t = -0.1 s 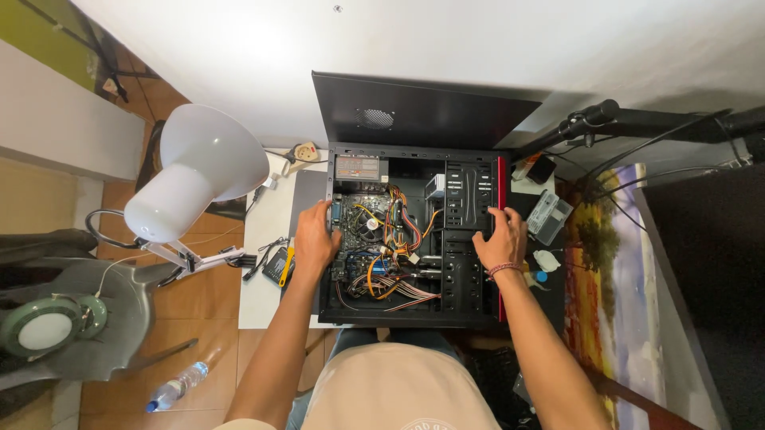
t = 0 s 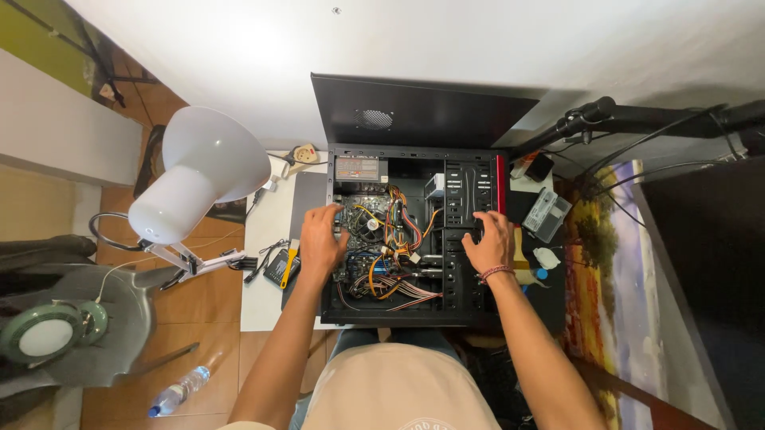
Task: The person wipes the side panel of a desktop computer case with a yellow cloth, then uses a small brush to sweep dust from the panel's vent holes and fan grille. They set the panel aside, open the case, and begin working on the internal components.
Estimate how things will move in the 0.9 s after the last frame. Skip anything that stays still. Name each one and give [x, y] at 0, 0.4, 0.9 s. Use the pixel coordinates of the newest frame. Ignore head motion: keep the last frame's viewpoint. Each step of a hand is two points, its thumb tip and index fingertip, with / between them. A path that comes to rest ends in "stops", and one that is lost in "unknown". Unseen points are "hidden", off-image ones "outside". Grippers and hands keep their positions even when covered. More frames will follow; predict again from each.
left hand: [343, 231]/[338, 206] [375, 275]/[382, 263] [384, 298]/[390, 288]
right hand: [469, 236]/[478, 214] [421, 275]/[424, 273] [409, 289]/[412, 292]

